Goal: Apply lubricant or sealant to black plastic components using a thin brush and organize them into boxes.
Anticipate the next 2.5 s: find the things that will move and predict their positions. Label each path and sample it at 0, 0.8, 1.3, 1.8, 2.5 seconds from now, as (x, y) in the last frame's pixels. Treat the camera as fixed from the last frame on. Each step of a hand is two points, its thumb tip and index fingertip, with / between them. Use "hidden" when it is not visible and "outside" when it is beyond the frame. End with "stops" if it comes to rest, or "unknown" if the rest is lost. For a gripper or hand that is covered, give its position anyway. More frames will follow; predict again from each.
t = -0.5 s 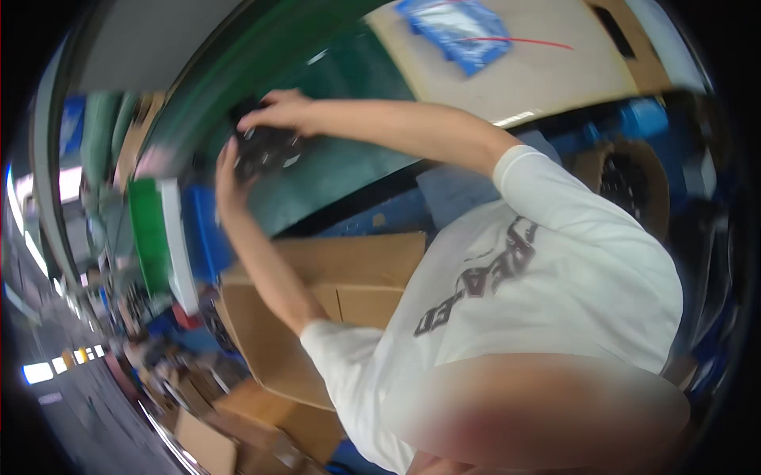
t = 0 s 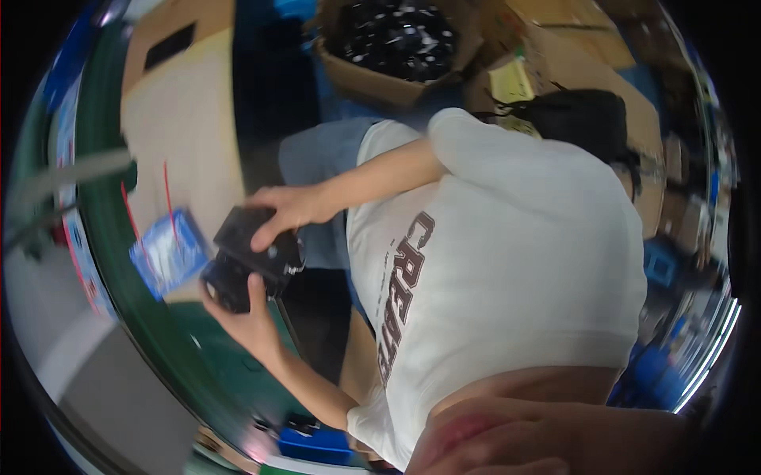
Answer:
large empty cardboard box: (359, 368) (359, 368) (359, 368) (359, 368) (446, 399)
left hand: (254, 275)/(209, 273) (418, 73)/(410, 68) (331, 172)/(316, 152) (423, 368)/(413, 378) (496, 355)/(504, 353)
right hand: (262, 242)/(246, 221) (458, 60)/(443, 57) (305, 84)/(326, 98) (363, 283)/(361, 276) (364, 337)/(364, 343)

